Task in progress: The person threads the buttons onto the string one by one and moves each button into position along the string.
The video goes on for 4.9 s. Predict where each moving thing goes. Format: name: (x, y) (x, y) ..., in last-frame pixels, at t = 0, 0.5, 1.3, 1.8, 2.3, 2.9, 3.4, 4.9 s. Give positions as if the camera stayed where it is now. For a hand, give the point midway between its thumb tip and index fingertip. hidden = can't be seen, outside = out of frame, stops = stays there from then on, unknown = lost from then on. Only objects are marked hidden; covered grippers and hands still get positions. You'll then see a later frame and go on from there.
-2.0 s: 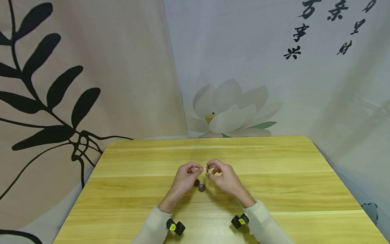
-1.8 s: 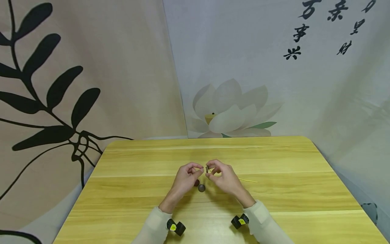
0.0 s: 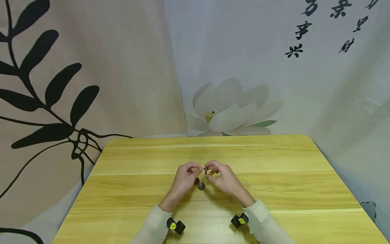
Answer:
gray-brown button: (206, 171) (207, 171) (208, 171) (208, 171) (209, 171) (213, 172) (216, 173) (219, 174)
right hand: (201, 171) (202, 171) (203, 172) (203, 172) (204, 172) (209, 173) (211, 174) (215, 175)

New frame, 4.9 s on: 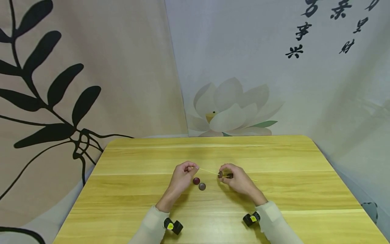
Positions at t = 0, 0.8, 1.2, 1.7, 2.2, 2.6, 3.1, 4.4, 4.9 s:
gray-brown button: (220, 174) (225, 176) (228, 176) (228, 176) (228, 176) (228, 176) (228, 176) (229, 178) hidden
right hand: (216, 175) (220, 177) (222, 177) (223, 177) (224, 177) (224, 177) (223, 177) (212, 166) (205, 169)

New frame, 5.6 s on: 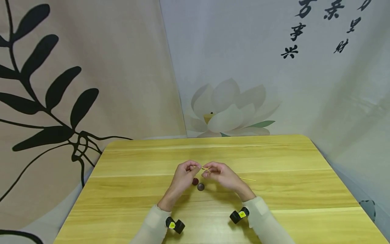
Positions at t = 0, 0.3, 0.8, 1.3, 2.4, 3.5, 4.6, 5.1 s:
yellow string: (209, 171) (209, 171) (212, 176) (214, 177) (216, 179) (220, 179) (227, 182) (227, 183)
left hand: (197, 167) (197, 167) (198, 168) (198, 169) (198, 170) (183, 170) (185, 173) (185, 174)
right hand: (200, 172) (200, 172) (201, 170) (202, 170) (203, 170) (211, 166) (216, 166) (217, 166)

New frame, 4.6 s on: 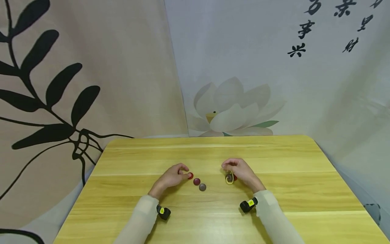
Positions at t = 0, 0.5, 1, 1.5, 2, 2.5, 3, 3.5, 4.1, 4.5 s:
bright red button: (190, 176) (190, 175) (190, 175) (190, 175) (190, 176) (190, 176) (189, 175) (188, 172) (190, 169) (191, 167)

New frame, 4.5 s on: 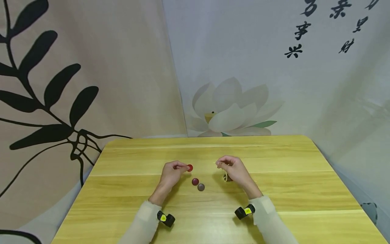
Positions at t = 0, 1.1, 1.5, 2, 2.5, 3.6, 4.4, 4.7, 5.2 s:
yellow string: (225, 180) (222, 169) (222, 169) (221, 171) (220, 171) stops
bright red button: (190, 167) (194, 166) (197, 167) (200, 168) (201, 168) (202, 169) stops
left hand: (185, 168) (189, 166) (193, 166) (195, 167) (195, 167) (198, 169) stops
right hand: (214, 164) (207, 166) (205, 167) (204, 169) (203, 170) (202, 171) stops

